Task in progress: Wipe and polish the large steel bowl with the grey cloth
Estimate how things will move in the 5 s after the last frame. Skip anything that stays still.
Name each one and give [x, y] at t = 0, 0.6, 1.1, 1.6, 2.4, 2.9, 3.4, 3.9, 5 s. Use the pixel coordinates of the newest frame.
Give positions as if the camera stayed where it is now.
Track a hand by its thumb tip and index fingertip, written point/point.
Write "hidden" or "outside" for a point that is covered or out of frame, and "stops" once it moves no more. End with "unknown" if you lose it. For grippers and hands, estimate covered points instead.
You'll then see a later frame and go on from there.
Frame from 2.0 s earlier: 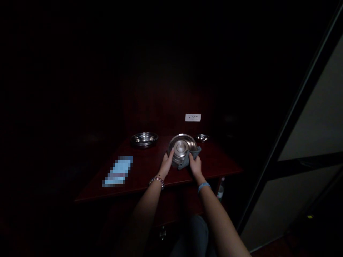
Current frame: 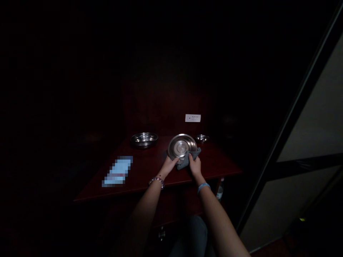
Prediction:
left hand: [180, 158]/[178, 149] [176, 153]/[175, 148] [182, 157]/[178, 150] [180, 158]/[175, 148] [175, 154]/[174, 148] [176, 151]/[173, 146] [180, 157]/[178, 150] [174, 153]/[172, 146] [177, 156]/[176, 149]

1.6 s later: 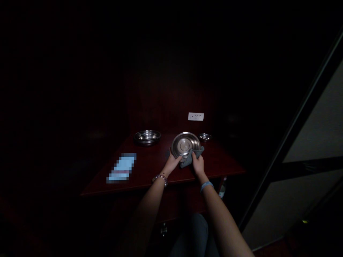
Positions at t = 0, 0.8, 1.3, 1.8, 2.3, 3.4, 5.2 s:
grey cloth: [192, 157] [192, 156] [192, 156] [192, 157] [191, 157] [192, 157] [187, 148]
left hand: [183, 156]/[177, 146] [178, 151]/[177, 146] [179, 149]/[176, 144] [183, 155]/[180, 148] [177, 151]/[174, 144] [180, 154]/[179, 147] [172, 148]/[176, 149]
right hand: [193, 152]/[191, 153] [192, 152]/[191, 153] [194, 152]/[192, 152] [194, 152]/[192, 153] [192, 152]/[191, 153] [193, 152]/[191, 153] [186, 157]/[183, 152]

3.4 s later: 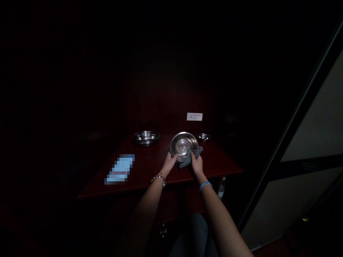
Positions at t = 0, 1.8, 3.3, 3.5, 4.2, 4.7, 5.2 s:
large steel bowl: [184, 146] [181, 151] [182, 151] [184, 152] [187, 153] [186, 152] [184, 151]
grey cloth: [191, 157] [186, 148] [181, 153] [182, 152] [188, 151] [188, 151] [187, 155]
left hand: [179, 154]/[177, 147] [171, 148]/[174, 150] [171, 148]/[175, 149] [173, 148]/[176, 150] stops
right hand: [192, 152]/[190, 153] [185, 157]/[182, 152] [176, 160]/[173, 157] [177, 161]/[174, 156] [180, 159]/[184, 149] [183, 158]/[186, 152] [186, 156]/[185, 161]

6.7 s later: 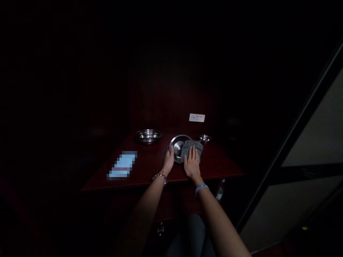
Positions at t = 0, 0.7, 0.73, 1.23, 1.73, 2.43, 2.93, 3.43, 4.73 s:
large steel bowl: [182, 148] [185, 151] [185, 151] [186, 154] [186, 154] [188, 142] stops
grey cloth: [191, 150] [197, 150] [197, 150] [199, 150] [196, 153] [193, 153] [189, 156] [193, 156] [189, 155]
left hand: [172, 147]/[175, 146] [174, 146]/[177, 145] [175, 146]/[177, 146] [177, 147]/[180, 147] [177, 146]/[180, 146] [185, 154]/[183, 148] [179, 153]/[180, 152] [177, 148]/[175, 142] [176, 147]/[178, 148]
right hand: [186, 156]/[191, 148] [197, 154]/[196, 152] [197, 154]/[196, 151] [201, 153]/[204, 146] [197, 153]/[201, 150] [193, 150]/[191, 150] [189, 152]/[187, 152] [192, 152]/[190, 151] [191, 152]/[190, 151]

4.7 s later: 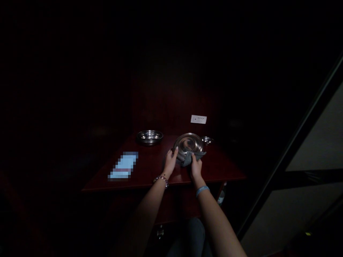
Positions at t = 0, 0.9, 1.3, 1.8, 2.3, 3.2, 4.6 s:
left hand: [178, 148]/[180, 150] [181, 150]/[181, 151] [187, 156]/[184, 154] [181, 151]/[181, 152] [175, 148]/[177, 148] [175, 152]/[176, 155] [178, 153]/[178, 154]

